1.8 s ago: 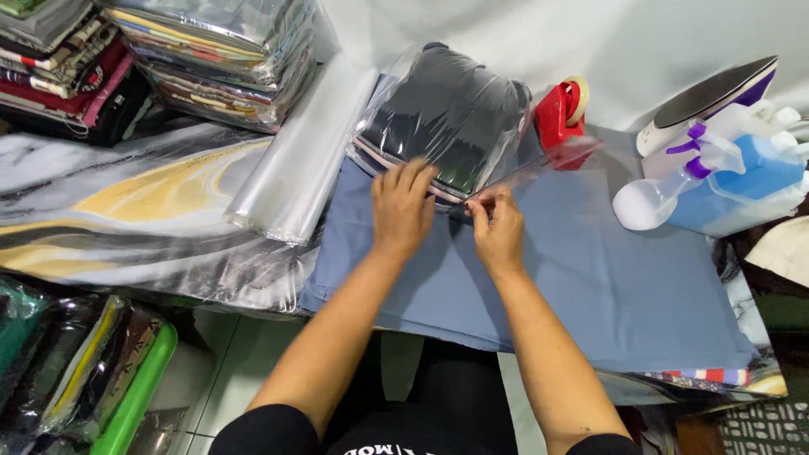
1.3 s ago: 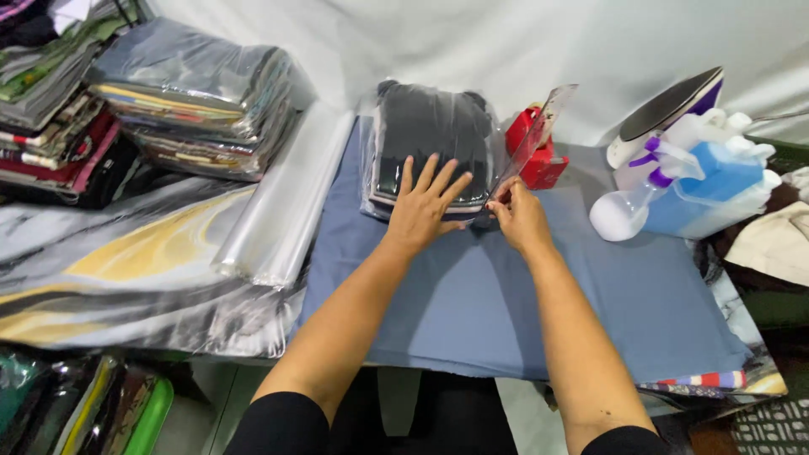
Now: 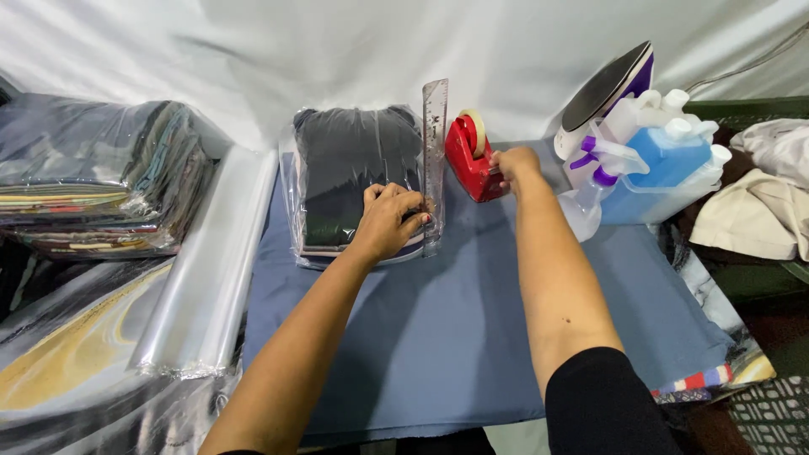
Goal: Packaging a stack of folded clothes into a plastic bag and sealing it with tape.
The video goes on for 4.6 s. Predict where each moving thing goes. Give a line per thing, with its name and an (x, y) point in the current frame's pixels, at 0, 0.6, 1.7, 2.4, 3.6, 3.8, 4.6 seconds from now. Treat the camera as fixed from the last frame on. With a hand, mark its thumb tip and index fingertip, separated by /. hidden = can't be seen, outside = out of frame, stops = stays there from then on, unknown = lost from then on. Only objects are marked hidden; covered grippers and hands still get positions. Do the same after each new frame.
right hand: (492, 158)/(493, 162) (507, 166)/(505, 168) (431, 256)/(443, 251) (430, 242)/(458, 235) (507, 160)/(505, 165) (499, 174)/(499, 177) (436, 246)/(439, 244)

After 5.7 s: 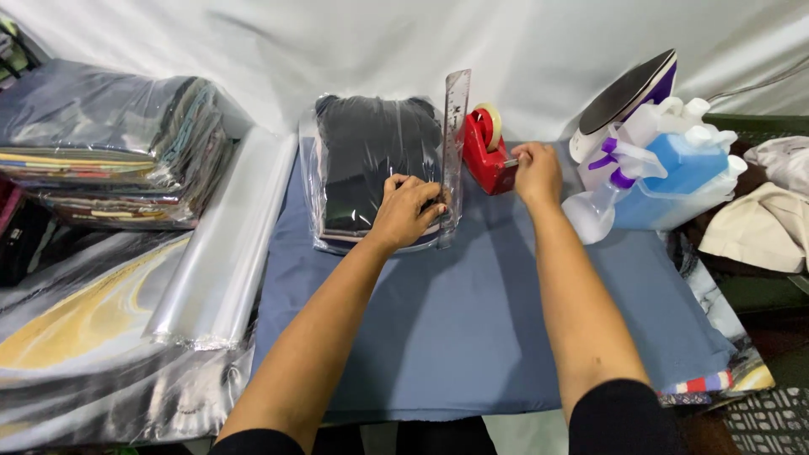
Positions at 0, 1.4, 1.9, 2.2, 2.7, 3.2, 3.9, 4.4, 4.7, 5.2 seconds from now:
stack of dark folded clothes in a clear plastic bag: (379, 171) (380, 171) (383, 172) (381, 169) (379, 172) (381, 173) (385, 168) (393, 169) (388, 197) (392, 209)
clear plastic ruler: (453, 152) (448, 151) (446, 168) (439, 168) (445, 173) (449, 192) (499, 241) (475, 285) stops
left hand: (444, 209)/(440, 205) (445, 208)/(443, 202) (443, 207)/(444, 201) (442, 207)/(443, 202) (444, 209)/(441, 203) (451, 235)/(432, 181) (374, 188)/(369, 155) (360, 212)/(351, 188) (365, 228)/(354, 199) (332, 246)/(309, 222)
right hand: (518, 153)/(513, 156) (512, 186)/(511, 191) (440, 246)/(445, 243) (439, 241)/(452, 242) (467, 224)/(465, 216) (463, 196)/(464, 193) (507, 214)/(509, 203) (453, 228)/(458, 229) (499, 213)/(496, 200) (481, 227)/(494, 202)

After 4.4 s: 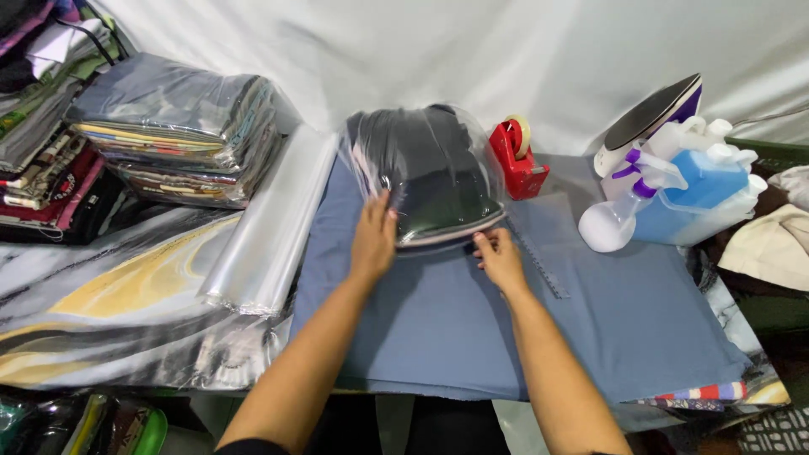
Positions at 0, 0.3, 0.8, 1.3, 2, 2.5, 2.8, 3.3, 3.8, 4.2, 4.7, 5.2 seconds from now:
stack of dark folded clothes in a clear plastic bag: (423, 177) (419, 200) (422, 212) (435, 233) (428, 213) (429, 214) (426, 216) stops
left hand: (392, 213)/(384, 191) (399, 225)/(391, 197) (366, 240)/(347, 217) (344, 243)/(332, 217) (360, 290)/(349, 287) (360, 293)/(356, 287) (360, 296)/(354, 291) (355, 295)/(351, 292) (350, 292)/(350, 293) (350, 290)/(343, 289) (367, 284)/(359, 264) (453, 304)/(453, 254)
right hand: (475, 236)/(479, 238) (521, 224)/(518, 212) (503, 235)/(516, 213) (504, 237)/(511, 219) (524, 237)/(520, 248) (492, 302)/(492, 298) (487, 307)/(492, 307) (489, 302)/(492, 302) (488, 300)/(489, 302) (503, 299)/(499, 303) (511, 302)/(508, 307) (519, 305)/(519, 310)

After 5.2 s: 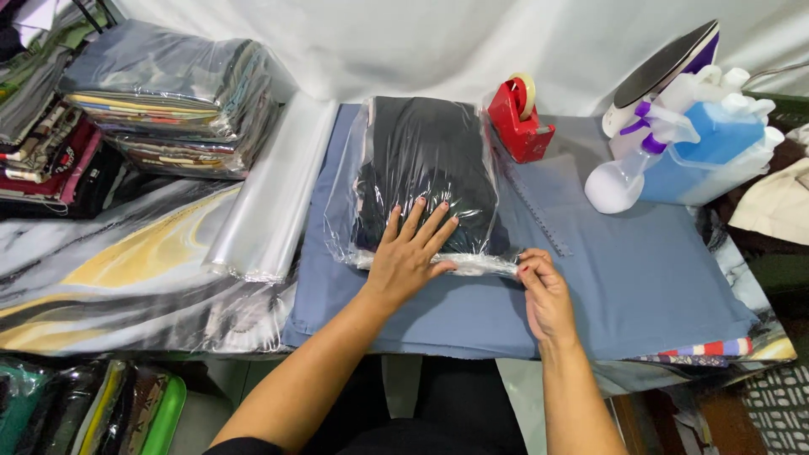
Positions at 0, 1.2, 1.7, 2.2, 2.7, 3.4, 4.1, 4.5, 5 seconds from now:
left hand: (455, 268)/(455, 218) (362, 262)/(346, 259) (352, 262)/(343, 255) (355, 263)/(348, 260) (341, 251)/(332, 253) (340, 253)/(332, 256) (339, 256)/(331, 257) (354, 257)/(338, 242) (459, 298)/(490, 265)
right hand: (522, 269)/(522, 274) (512, 265)/(515, 269) (508, 270)/(507, 273) (526, 263)/(519, 272) (554, 262)/(547, 271) (487, 271)/(483, 272) (493, 270)/(502, 278) (493, 286)/(513, 258) (490, 286)/(490, 281)

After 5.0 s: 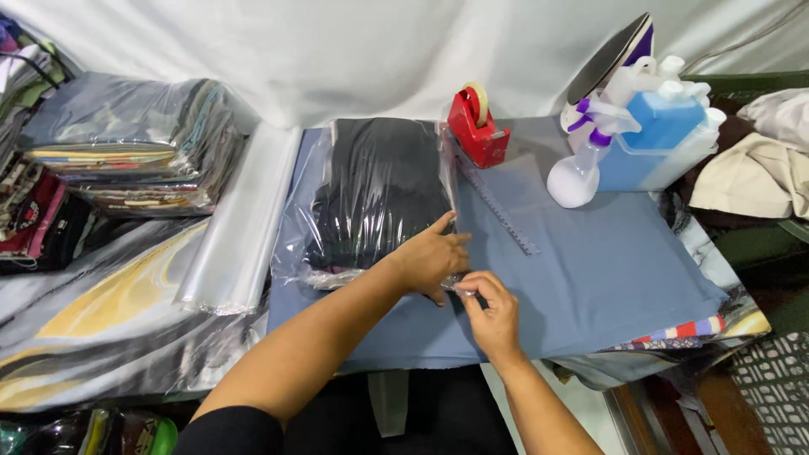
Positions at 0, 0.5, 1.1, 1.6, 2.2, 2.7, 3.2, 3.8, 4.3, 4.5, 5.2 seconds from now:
stack of dark folded clothes in a clear plastic bag: (380, 202) (378, 199) (378, 207) (378, 203) (368, 189) stops
clear plastic ruler: (499, 210) (499, 210) (499, 210) (499, 210) (499, 210) (475, 183) (496, 202) (477, 195) (468, 199) (462, 204) (475, 207)
left hand: (436, 306)/(464, 269) (438, 293)/(440, 273) (439, 301)/(441, 281) (442, 292)/(442, 281) (433, 276)/(440, 257) (445, 282)/(441, 271) (450, 278)/(447, 268) (450, 276)/(444, 266) (448, 284)/(449, 255) (453, 266)/(471, 228) (457, 263)/(443, 250)
right hand: (463, 290)/(462, 286) (456, 294)/(458, 287) (445, 167)/(446, 152) (453, 169)/(452, 154) (455, 272)/(458, 262) (496, 225)/(501, 221) (505, 242)/(512, 238) (465, 257)/(463, 256) (465, 261)/(462, 255) (468, 261)/(464, 258) (457, 267)/(455, 265)

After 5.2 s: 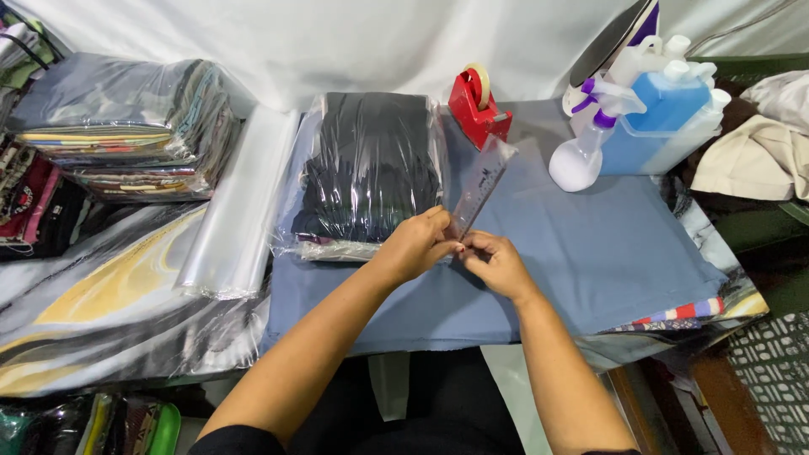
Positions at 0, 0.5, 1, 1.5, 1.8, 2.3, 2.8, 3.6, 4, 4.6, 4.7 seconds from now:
stack of dark folded clothes in a clear plastic bag: (370, 177) (374, 178) (366, 173) (362, 166) (357, 166) (354, 163) (350, 158) stops
clear plastic ruler: (479, 192) (469, 203) (445, 192) (407, 172) (394, 179) (358, 170) (355, 167) (348, 176) (342, 171) (345, 168) (347, 162)
left hand: (460, 249)/(445, 236) (435, 270)/(440, 209) (435, 243)/(424, 236) (409, 244)/(399, 233) (393, 236)/(386, 235) (374, 240)/(362, 226) (367, 235)/(359, 230) (362, 241)/(354, 234) (360, 238)/(352, 234) stops
right hand: (460, 253)/(457, 252) (451, 246)/(451, 245) (433, 244)/(433, 245) (408, 236)/(410, 234) (404, 230)/(400, 228) (380, 238)/(388, 231) (485, 124)/(483, 125) (507, 116)/(506, 120) (511, 125)/(506, 129) (490, 147)/(485, 151) (485, 149)/(481, 155)

